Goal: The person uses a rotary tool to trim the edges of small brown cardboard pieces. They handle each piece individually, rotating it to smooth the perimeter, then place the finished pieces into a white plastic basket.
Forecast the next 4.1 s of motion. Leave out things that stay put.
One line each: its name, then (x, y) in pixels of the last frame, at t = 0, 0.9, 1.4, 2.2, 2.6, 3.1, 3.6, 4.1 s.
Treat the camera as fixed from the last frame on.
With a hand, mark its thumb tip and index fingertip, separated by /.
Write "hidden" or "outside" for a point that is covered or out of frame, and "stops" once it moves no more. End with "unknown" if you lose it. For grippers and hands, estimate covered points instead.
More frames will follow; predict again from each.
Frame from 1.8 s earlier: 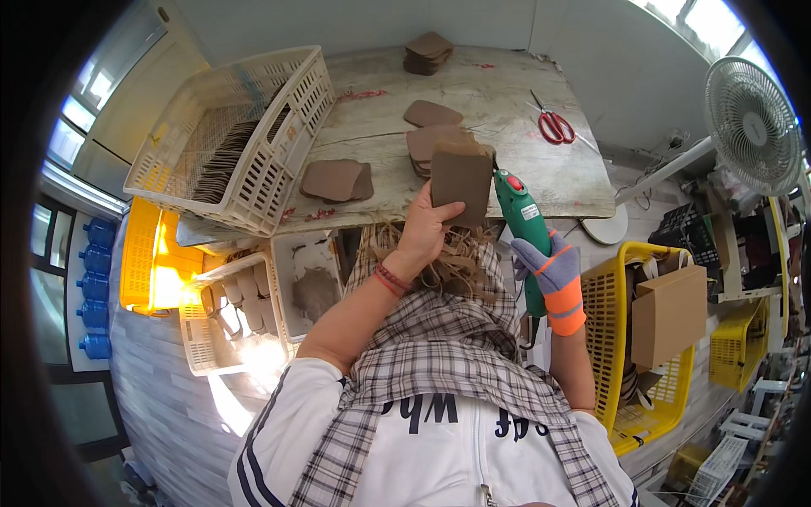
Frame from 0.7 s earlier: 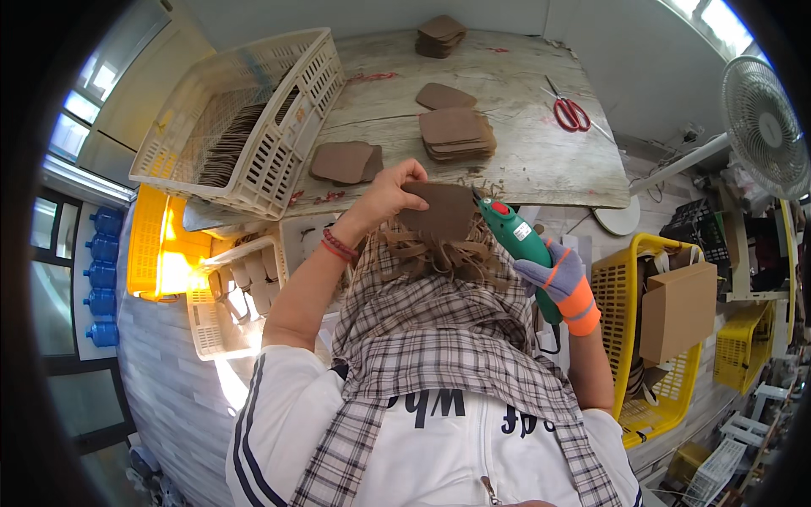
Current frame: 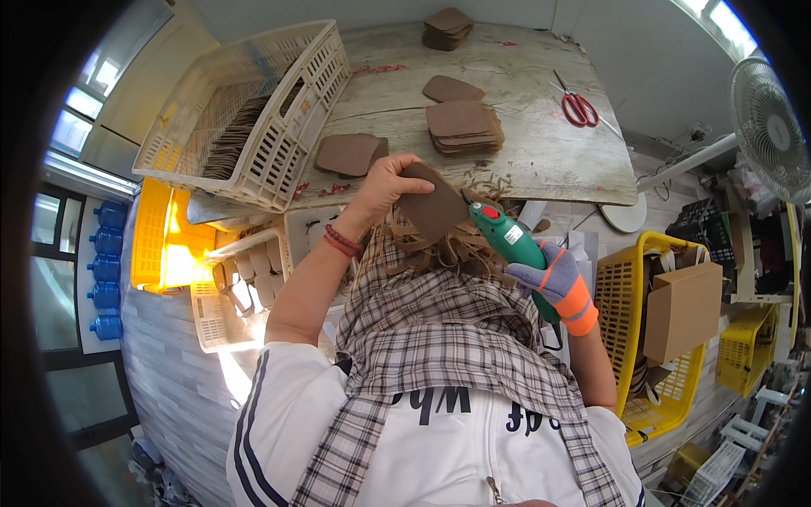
green electric cutting tool: (509, 241) (492, 230) (518, 238) (528, 224) (531, 207) (528, 214) (528, 218) (517, 237)
brown cardboard piece: (432, 203) (427, 227) (343, 152) stops
brown cardboard piece: (456, 118) (456, 118) (456, 118) (459, 105) (450, 110) (452, 140) (446, 174) (418, 187)
left hand: (431, 187)/(431, 175) (433, 208)/(438, 192) (395, 119)/(388, 95) (448, 121)/(444, 108) (453, 127)/(449, 113) (459, 151)/(455, 134) (459, 187)/(456, 165) (418, 195)/(423, 169)
right hand: (510, 269)/(517, 255) (489, 258)/(497, 242) (512, 260)/(521, 252) (520, 244)/(528, 237) (518, 229)/(528, 225) (514, 239)/(526, 232) (513, 244)/(525, 234) (510, 268)/(521, 250)

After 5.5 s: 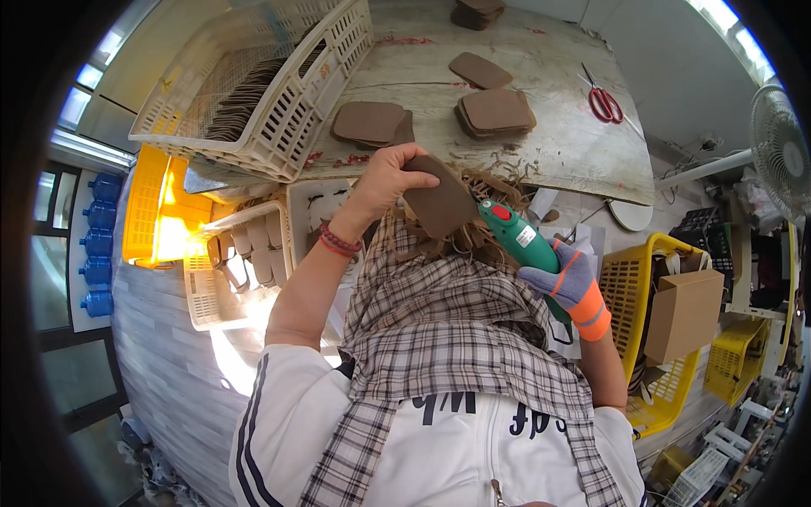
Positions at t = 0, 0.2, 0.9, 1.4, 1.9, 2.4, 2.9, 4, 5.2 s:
green electric cutting tool: (520, 240) (517, 238) (536, 226) (546, 230) (558, 212) (561, 197) (573, 190) (555, 214) (539, 231)
brown cardboard piece: (438, 196) (446, 209) (369, 119) stops
brown cardboard piece: (495, 109) (495, 109) (495, 109) (499, 109) (509, 84) (498, 94) (518, 133) (493, 185) (471, 190)
left hand: (436, 181)/(436, 169) (448, 195)/(448, 183) (347, 104)/(340, 90) (474, 115)/(471, 90) (489, 94)/(484, 88) (493, 114)/(492, 100) (510, 153)/(512, 134) (468, 188)/(483, 172) (465, 176)/(470, 168)
right hand: (520, 274)/(529, 255) (517, 270)/(527, 252) (531, 249)/(537, 239) (537, 252)/(544, 246) (549, 232)/(552, 226) (547, 217)/(554, 213) (561, 209)/(566, 206) (547, 242)/(554, 231) (537, 263)/(546, 243)

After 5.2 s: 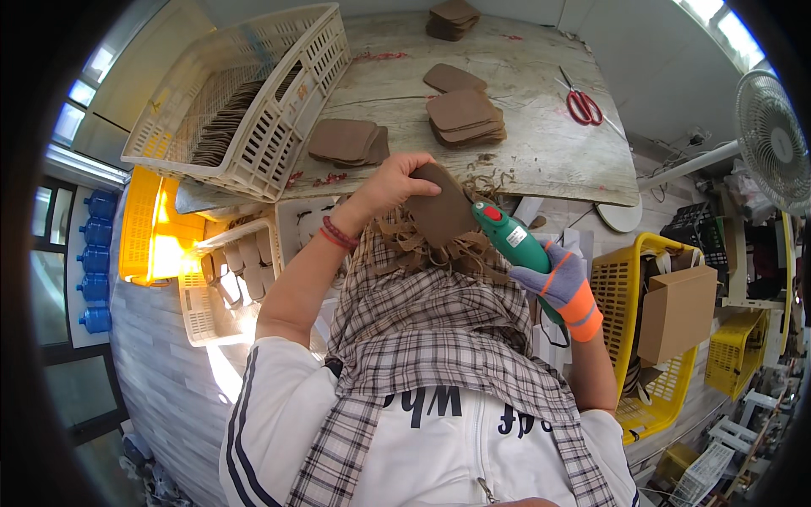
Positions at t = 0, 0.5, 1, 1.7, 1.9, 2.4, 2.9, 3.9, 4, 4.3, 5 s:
green electric cutting tool: (513, 241) (508, 236) (508, 228) (509, 214) (498, 221) (498, 210) (531, 215) (534, 198) (535, 198) (538, 198) (560, 201)
brown cardboard piece: (438, 204) (443, 221) (416, 167) (432, 186) (420, 175) (434, 191) (347, 134) (339, 131) stops
brown cardboard piece: (459, 109) (459, 109) (459, 109) (459, 109) (459, 109) (459, 109) (459, 109) (456, 85) (458, 86) (473, 97) (492, 150)
left hand: (437, 190)/(442, 181) (446, 211)/(463, 186) (399, 160)/(397, 153) (416, 180)/(412, 169) (405, 174)/(399, 164) (422, 190)/(414, 179) (324, 120)/(320, 111) (455, 104)/(446, 90) (457, 106)/(447, 91) (474, 118)/(463, 100) (480, 171)/(479, 141)
right hand: (511, 273)/(522, 252) (504, 265)/(515, 246) (500, 254)/(511, 243) (497, 237)/(510, 229) (489, 251)/(509, 238) (486, 236)/(505, 226) (519, 237)/(531, 228) (522, 219)/(531, 216) (523, 219)/(531, 215) (527, 222)/(534, 217) (550, 230)/(556, 221)

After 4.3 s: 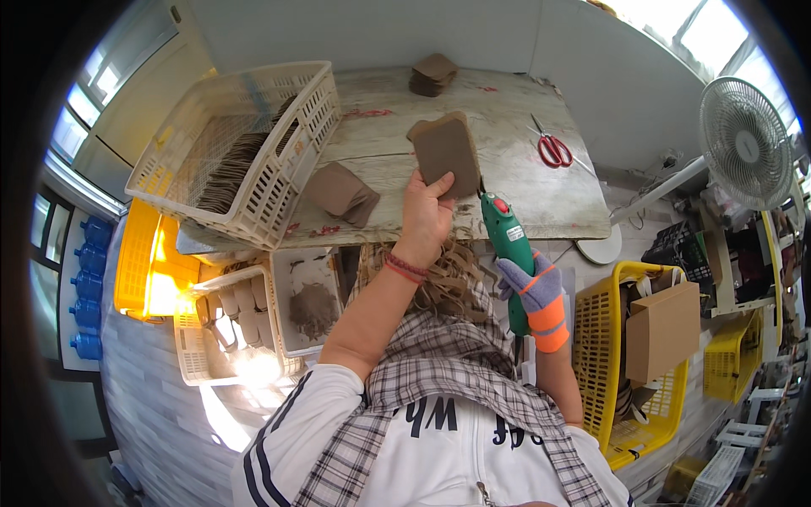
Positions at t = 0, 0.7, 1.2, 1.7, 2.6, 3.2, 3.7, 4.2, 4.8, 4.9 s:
green electric cutting tool: (509, 241) (529, 241) (515, 267) (508, 269) (480, 273) (503, 272) (507, 271) (512, 254) (511, 243) (512, 242)
brown cardboard piece: (447, 157) (465, 202) (451, 234) (425, 235) (429, 267) (337, 186) stops
brown cardboard piece: hidden (443, 177) (443, 177) (443, 177) (443, 177) (443, 177) (469, 175) (441, 149) (459, 169) (460, 171)
left hand: (450, 173)/(440, 157) (457, 220)/(455, 193) (434, 246)/(450, 225) (416, 222)/(413, 208) (427, 255)/(443, 199) (374, 169)/(368, 147) (440, 185)/(430, 169) (428, 163)/(418, 160) (454, 183)/(449, 166) (457, 186)/(452, 168)
right hand: (500, 262)/(507, 258) (521, 268)/(527, 259) (511, 296)/(520, 281) (507, 297)/(513, 285) (481, 300)/(492, 284) (499, 294)/(506, 285) (501, 290)/(508, 287) (504, 272)/(510, 269) (503, 262)/(510, 260) (504, 262)/(511, 259)

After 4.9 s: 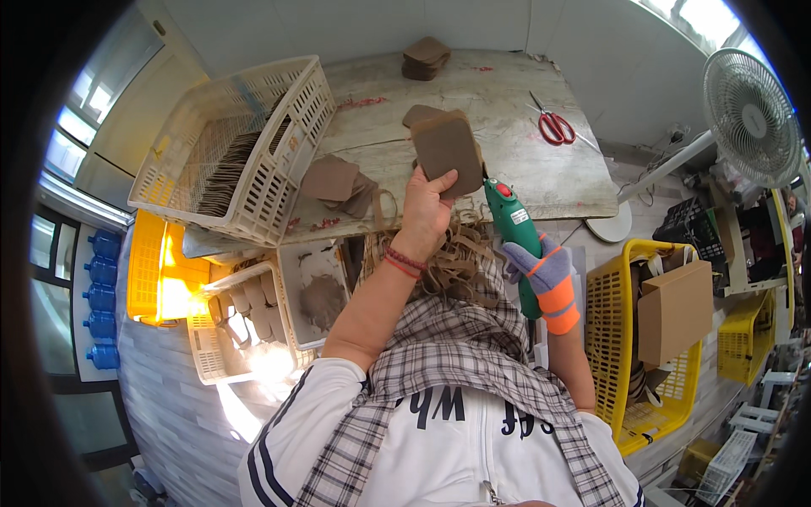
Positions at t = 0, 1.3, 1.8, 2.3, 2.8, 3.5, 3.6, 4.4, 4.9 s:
green electric cutting tool: (514, 224) (514, 244) (502, 253) (493, 259) (472, 253) (508, 254) (514, 257) (506, 229) (515, 222)
brown cardboard piece: (447, 156) (446, 228) (418, 217) (429, 239) (421, 257) (329, 176) stops
brown cardboard piece: (452, 159) (452, 159) (452, 159) (452, 159) (452, 159) (452, 159) (458, 159) (430, 145) (451, 168)
left hand: (455, 170)/(450, 152) (434, 234)/(449, 212) (413, 202)/(414, 189) (427, 226)/(430, 206) (421, 244)/(438, 202) (433, 163)/(431, 139) (440, 166)/(432, 147) (439, 160)/(431, 149) (461, 185)/(451, 165)
right hand: (507, 245)/(515, 242) (510, 270)/(518, 259) (505, 281)/(509, 267) (492, 285)/(500, 268) (474, 278)/(482, 261) (503, 276)/(511, 270) (508, 277)/(515, 271) (498, 249)/(507, 245) (504, 243)/(514, 239)

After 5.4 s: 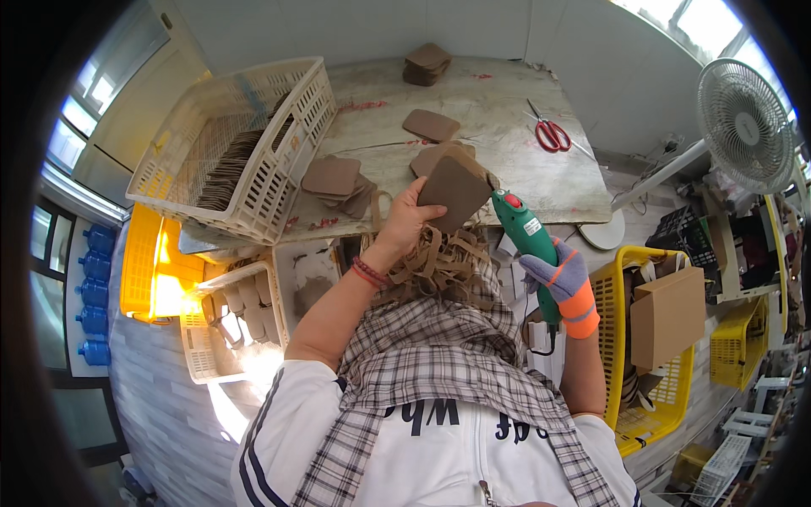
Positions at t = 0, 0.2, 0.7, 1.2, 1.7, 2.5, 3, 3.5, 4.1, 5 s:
green electric cutting tool: (527, 233) (524, 248) (511, 246) (497, 258) (485, 260) (511, 254) (507, 259) (506, 240) (511, 238) (516, 264)
brown cardboard piece: (454, 191) (449, 204) (435, 226) (414, 224) (423, 249) (330, 172) stops
brown cardboard piece: (428, 160) (428, 160) (428, 160) (428, 160) (428, 160) (428, 160) (451, 160) (439, 159) (450, 176) (449, 222)
left hand: (445, 208)/(449, 181) (436, 217)/(447, 192) (426, 224)/(431, 205) (411, 207)/(412, 197) (427, 237)/(429, 226) (361, 150)/(357, 131) (436, 172)/(424, 152) (439, 171)/(435, 158) (459, 195)/(451, 171) (431, 236)/(447, 207)
right hand: (522, 260)/(528, 251) (522, 275)/(528, 260) (508, 273)/(516, 265) (498, 285)/(503, 271) (484, 288)/(494, 273) (504, 274)/(510, 265) (501, 279)/(508, 273) (498, 261)/(504, 252) (501, 259)/(509, 254) (514, 290)/(524, 276)

